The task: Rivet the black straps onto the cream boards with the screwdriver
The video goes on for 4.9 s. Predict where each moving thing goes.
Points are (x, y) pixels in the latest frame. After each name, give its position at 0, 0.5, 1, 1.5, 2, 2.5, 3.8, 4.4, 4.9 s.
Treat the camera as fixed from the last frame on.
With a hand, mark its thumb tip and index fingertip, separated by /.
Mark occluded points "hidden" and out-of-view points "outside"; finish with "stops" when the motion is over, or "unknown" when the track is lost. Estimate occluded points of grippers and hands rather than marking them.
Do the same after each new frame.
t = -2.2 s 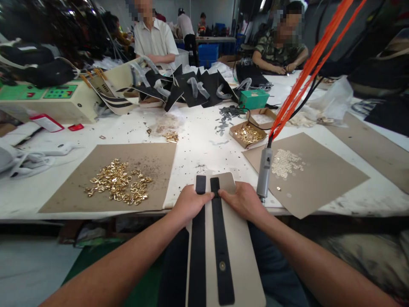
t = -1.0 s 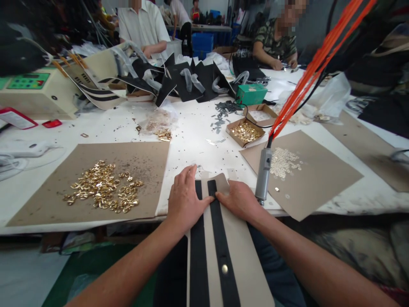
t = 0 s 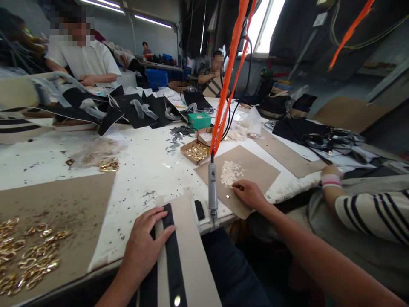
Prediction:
cream board with black straps and gold stud: (179, 264) (179, 261) (178, 260) (178, 275) (179, 280) (177, 285) (179, 277) (177, 276) (175, 266)
grey electric screwdriver: (213, 189) (213, 189) (213, 189) (213, 189) (213, 189) (213, 189) hidden (202, 181) (190, 164)
small round washer: hidden hidden hidden hidden (190, 211) (164, 220) stops
left hand: (171, 225)/(166, 215) (171, 224)/(166, 215) (171, 225)/(166, 216) (170, 228)/(167, 217) (171, 231)/(166, 220) (171, 233)/(165, 221) (171, 228)/(167, 216) (170, 229)/(165, 217) (167, 229)/(164, 218)
right hand: (236, 189)/(232, 188) (234, 185)/(231, 185) (236, 187)/(232, 187) (236, 187)/(236, 189) (194, 212)/(194, 216) (169, 222)/(169, 227) unknown

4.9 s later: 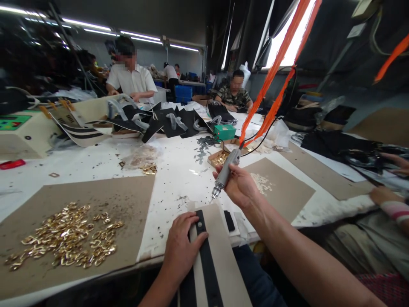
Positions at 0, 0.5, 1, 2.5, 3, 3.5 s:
cream board with black straps and gold stud: (211, 269) (211, 258) (211, 255) (211, 258) (215, 288) (214, 297)
grey electric screwdriver: (226, 171) (237, 167) (242, 165) (254, 165) (231, 179) (209, 191)
right hand: (229, 163)/(228, 162) (237, 153)/(237, 161) (244, 153)/(243, 158) (256, 150)/(252, 153) (219, 174)/(221, 177) (191, 201)/(196, 203)

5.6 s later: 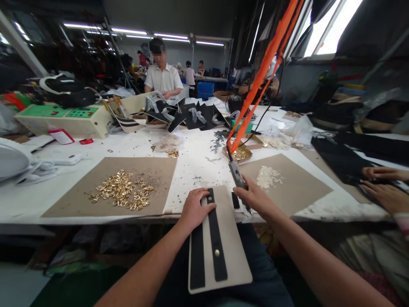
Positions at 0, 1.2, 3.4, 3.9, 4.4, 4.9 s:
cream board with black straps and gold stud: (217, 238) (322, 136) (326, 145) stops
grey electric screwdriver: (238, 178) (247, 187) stops
cream board with black straps: hidden hidden (174, 172) (166, 178) (184, 275) (150, 293)
cream board with black straps: hidden hidden (213, 152) (203, 151) stops
left hand: (214, 204)/(211, 194) (200, 192)/(198, 196) (158, 165)/(167, 169) (158, 179)/(156, 176) outside/(176, 259) (151, 274)/(141, 244)
right hand: (236, 186)/(237, 175) (355, 148)/(339, 151) (205, 168)/(202, 168) (217, 165)/(217, 150) (197, 261)/(171, 236) (156, 282)/(128, 286)

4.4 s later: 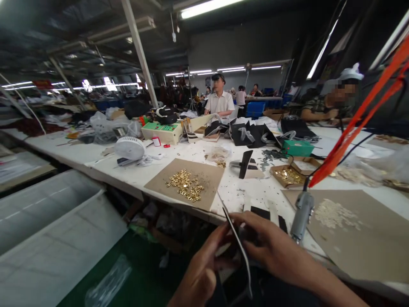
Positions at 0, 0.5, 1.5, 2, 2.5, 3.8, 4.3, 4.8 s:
cream board with black straps: (238, 243) (207, 251) (230, 257) (249, 272) (249, 267) (251, 248) (256, 246) (257, 246)
left hand: (205, 277)/(231, 232) (207, 242)/(199, 220) (219, 253)/(220, 255) (233, 263)/(237, 265) (236, 260)/(239, 262) (252, 217)/(250, 215) (255, 208)/(254, 207) (253, 205)/(254, 204)
right hand: (245, 243)/(227, 216) (214, 243)/(198, 236) (246, 192)/(245, 193) (255, 205)/(254, 207) (253, 210)/(253, 212) (259, 215)/(258, 218) (261, 211)/(263, 217) (261, 206)/(262, 211)

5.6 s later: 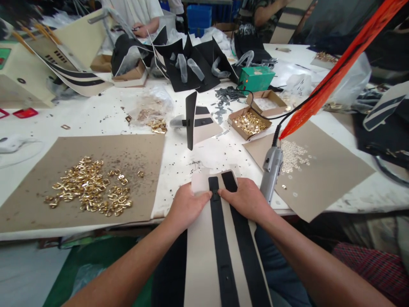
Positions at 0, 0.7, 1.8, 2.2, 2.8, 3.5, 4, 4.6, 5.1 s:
grey electric screwdriver: (270, 173) (270, 173) (270, 173) (270, 173) (270, 173) (270, 173) (270, 173) (265, 178) (250, 161)
cream board with black straps: (225, 247) (225, 250) (224, 230) (221, 232) (222, 252) (223, 258) (223, 256) (223, 251) (223, 258)
left hand: (211, 192)/(211, 189) (209, 192)/(203, 175) (216, 196)/(212, 189) (215, 195)/(212, 189) (214, 203)/(213, 196) (215, 203)/(212, 196) (216, 203)/(213, 195) stops
right hand: (222, 190)/(223, 195) (220, 190)/(222, 191) (296, 171)/(289, 169) (288, 173)/(288, 176) (292, 175)/(295, 178) (215, 196)/(214, 199) (215, 196)/(217, 197) (260, 187)/(262, 182) (220, 169)/(227, 176)

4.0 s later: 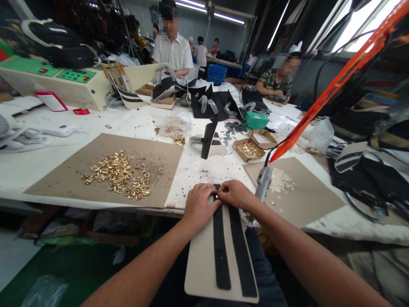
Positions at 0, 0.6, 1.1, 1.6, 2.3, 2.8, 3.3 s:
grey electric screwdriver: (261, 188) (259, 189) (250, 166) (240, 167) (238, 168) (227, 169) (228, 167)
right hand: (220, 196)/(221, 198) (254, 193)/(257, 192) (232, 165)/(235, 173) (219, 172)/(224, 179) (217, 176)/(222, 181) (211, 181)/(215, 182) (215, 173)/(217, 177)

